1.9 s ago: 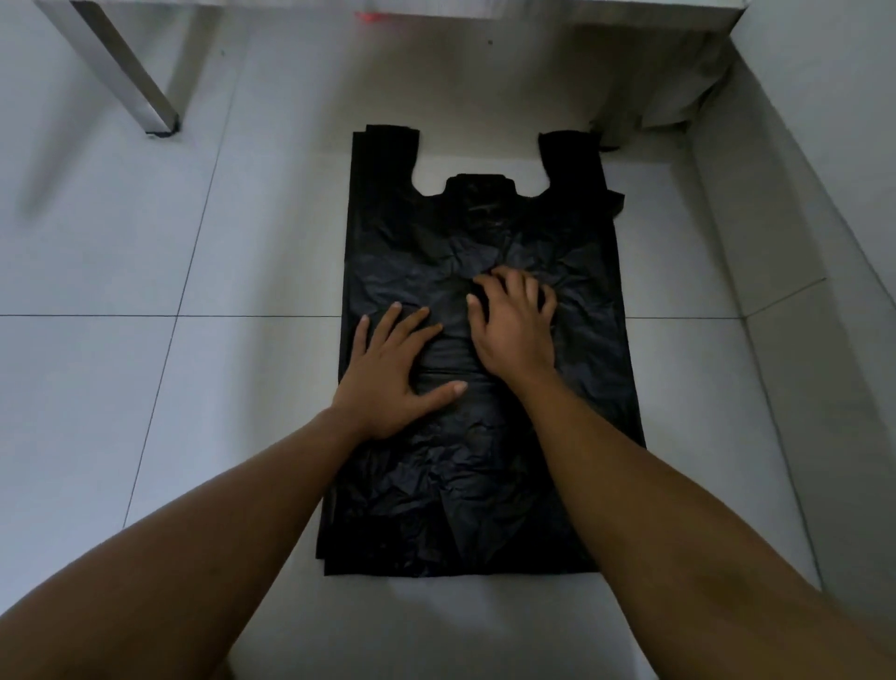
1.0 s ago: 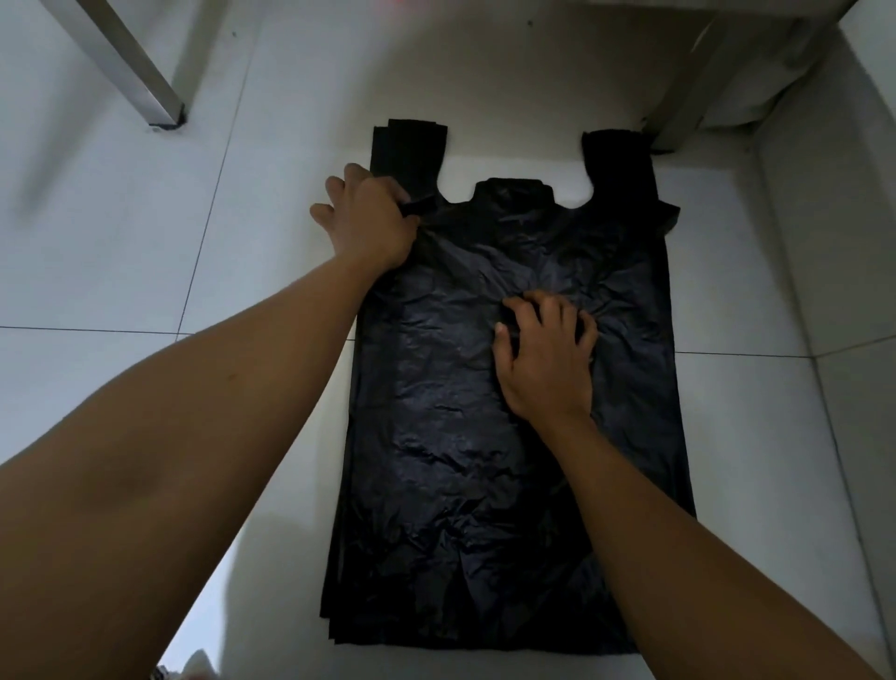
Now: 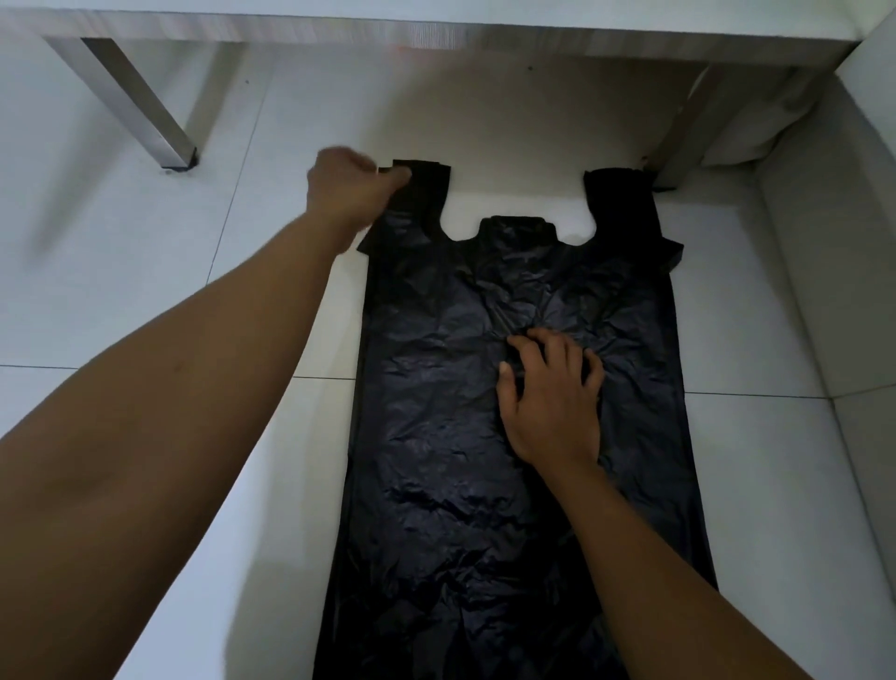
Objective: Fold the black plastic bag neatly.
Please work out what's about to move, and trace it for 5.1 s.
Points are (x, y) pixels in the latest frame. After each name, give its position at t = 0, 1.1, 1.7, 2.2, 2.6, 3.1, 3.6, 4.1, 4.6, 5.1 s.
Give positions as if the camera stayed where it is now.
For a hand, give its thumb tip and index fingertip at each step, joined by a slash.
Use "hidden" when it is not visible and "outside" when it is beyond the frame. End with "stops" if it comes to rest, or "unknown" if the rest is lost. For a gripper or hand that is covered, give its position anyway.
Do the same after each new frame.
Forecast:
black plastic bag: (518, 449) (518, 445) (514, 455) (513, 451) (516, 449) (515, 441) (515, 439) (516, 437) (514, 444) (513, 467)
left hand: (408, 174)/(377, 184) (386, 191)/(382, 138) (471, 398)/(438, 349) (484, 412)/(440, 341) (494, 422)/(441, 341) (492, 421)/(440, 340) (492, 420)/(441, 341) (491, 419)/(440, 342) (490, 421)/(440, 340) (457, 392)/(431, 327)
right hand: (510, 365)/(518, 342) (511, 364)/(518, 342) (511, 360)/(513, 344) (534, 351)/(542, 316) (680, 284)/(687, 279) (664, 209)/(661, 220) (651, 199)/(654, 174) (635, 194)/(640, 190) (534, 308)/(529, 307) (512, 437)/(522, 411)

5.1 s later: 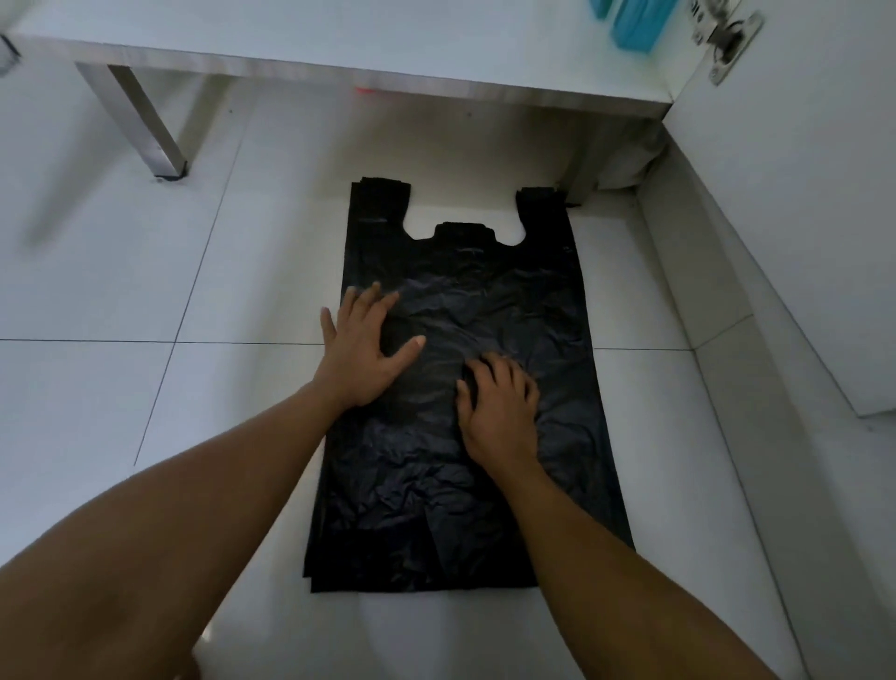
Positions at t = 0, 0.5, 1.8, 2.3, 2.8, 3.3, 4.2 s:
left hand: (420, 336)/(398, 296) (426, 543)/(407, 420) (435, 344)/(415, 316) (450, 357)/(419, 314) (451, 330)/(421, 304) (404, 225)/(389, 206) (372, 208)/(379, 194)
right hand: (464, 381)/(471, 364) (439, 457)/(434, 434) (481, 372)/(473, 359) (583, 287)/(583, 275) (529, 293)/(520, 279) (538, 218)/(530, 205) (551, 222)/(546, 220)

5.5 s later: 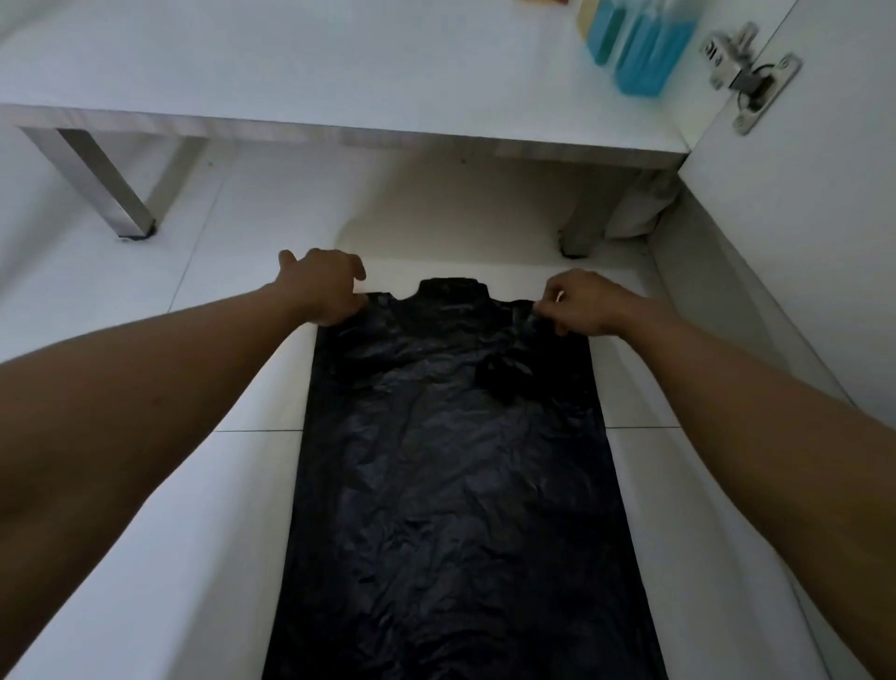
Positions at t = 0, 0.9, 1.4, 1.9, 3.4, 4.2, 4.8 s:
black plastic bag: (455, 477) (455, 442) (459, 505) (458, 514) (464, 509) (443, 400) (453, 404)
left hand: (374, 294)/(361, 273) (341, 256)/(339, 254) (326, 405)/(318, 398) (371, 491)/(327, 448) (395, 375)/(390, 357) (350, 358)/(352, 340) (407, 383)/(372, 361)
right hand: (535, 305)/(545, 317) (569, 290)/(580, 287) (583, 433)/(584, 413) (543, 497)/(568, 462) (539, 389)/(537, 378) (549, 389)/(547, 375) (455, 469)/(467, 452)

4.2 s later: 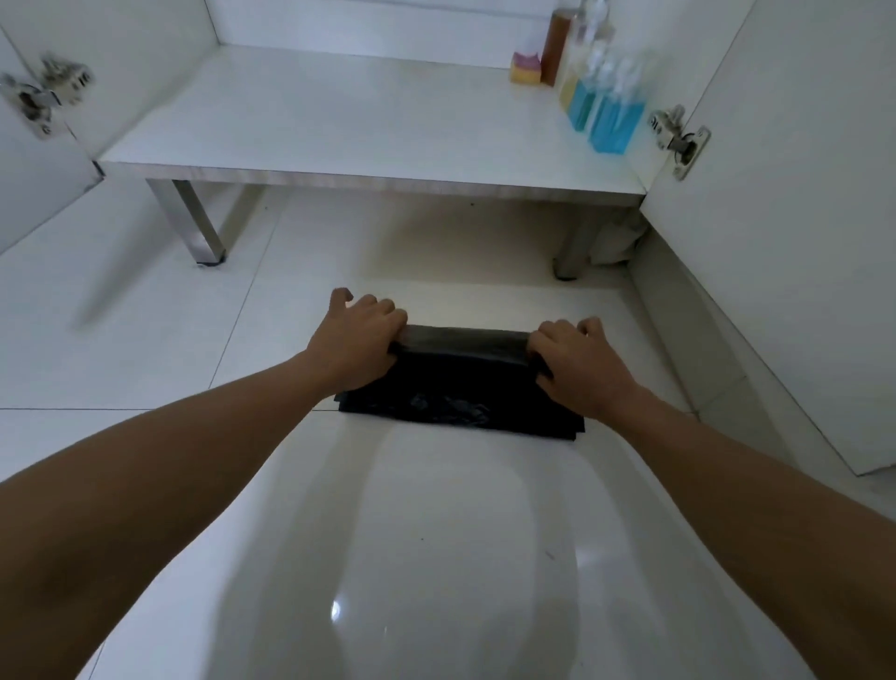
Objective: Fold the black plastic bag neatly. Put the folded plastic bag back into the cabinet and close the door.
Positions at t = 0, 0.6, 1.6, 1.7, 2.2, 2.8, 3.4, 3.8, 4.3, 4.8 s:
black plastic bag: (462, 379) (469, 384) (454, 409) (453, 414) (459, 413) (341, 83) (184, 35) (174, 95) (167, 98) (156, 87)
left hand: (390, 345)/(391, 332) (433, 367)/(404, 354) (442, 374)/(416, 383) (451, 378)/(429, 386) (453, 389)/(465, 373) (280, 112)/(310, 135) (158, 125)/(169, 120) (144, 117)/(137, 107) (135, 155)/(93, 153) (146, 185)/(117, 136)
right hand: (545, 370)/(542, 359) (472, 433)/(481, 423) (499, 388)/(497, 401) (496, 392)/(498, 406) (504, 353)/(501, 383) outside outside (209, 100)/(240, 102) (182, 172)/(208, 130) (175, 141)/(196, 127)

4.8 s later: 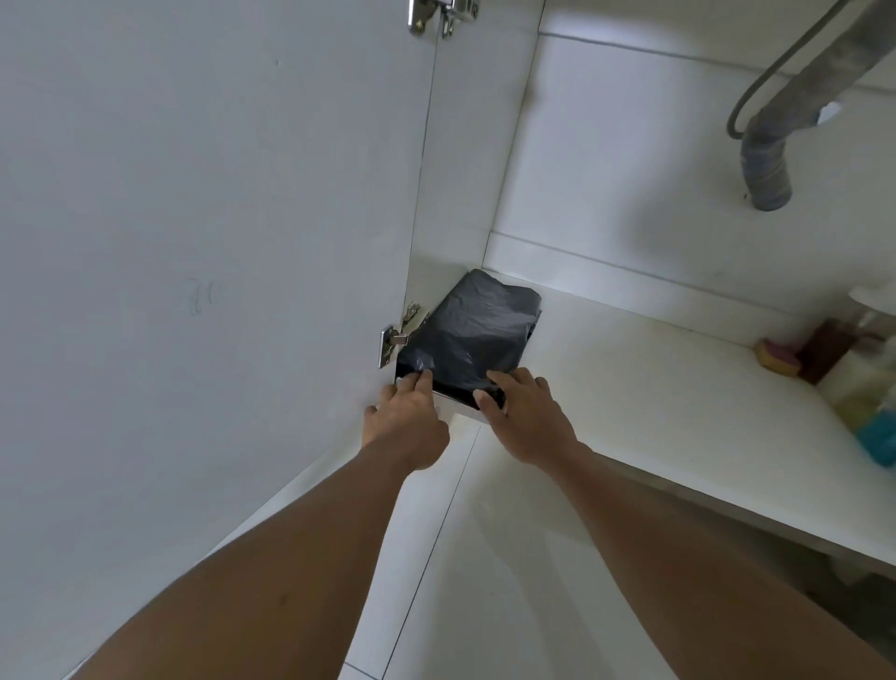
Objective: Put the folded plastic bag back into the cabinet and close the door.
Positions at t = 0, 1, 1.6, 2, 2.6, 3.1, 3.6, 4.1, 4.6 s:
black plastic bag: (470, 334) (485, 348) (485, 348) (485, 348) hidden hidden hidden hidden hidden
light wood-grain cabinet door: (217, 273) (167, 176) (226, 203) (437, 304) (615, 227) (604, 216) (594, 193) (581, 186) (581, 186)
right hand: (479, 391)/(489, 372) (65, 370)/(84, 215) outside unknown

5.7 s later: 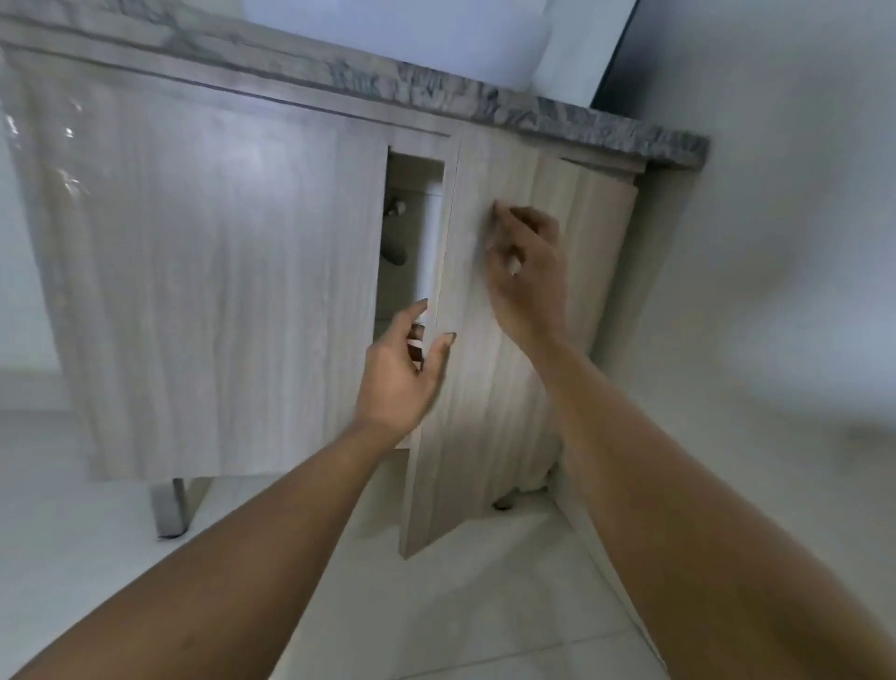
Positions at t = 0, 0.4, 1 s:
light wood-grain cabinet door: (511, 329) (516, 314) (507, 297)
left hand: (450, 335)/(432, 311) (388, 372)/(387, 313) (375, 394)/(370, 345)
right hand: (490, 238)/(493, 209) (433, 367)/(448, 319) (444, 421)/(439, 377)

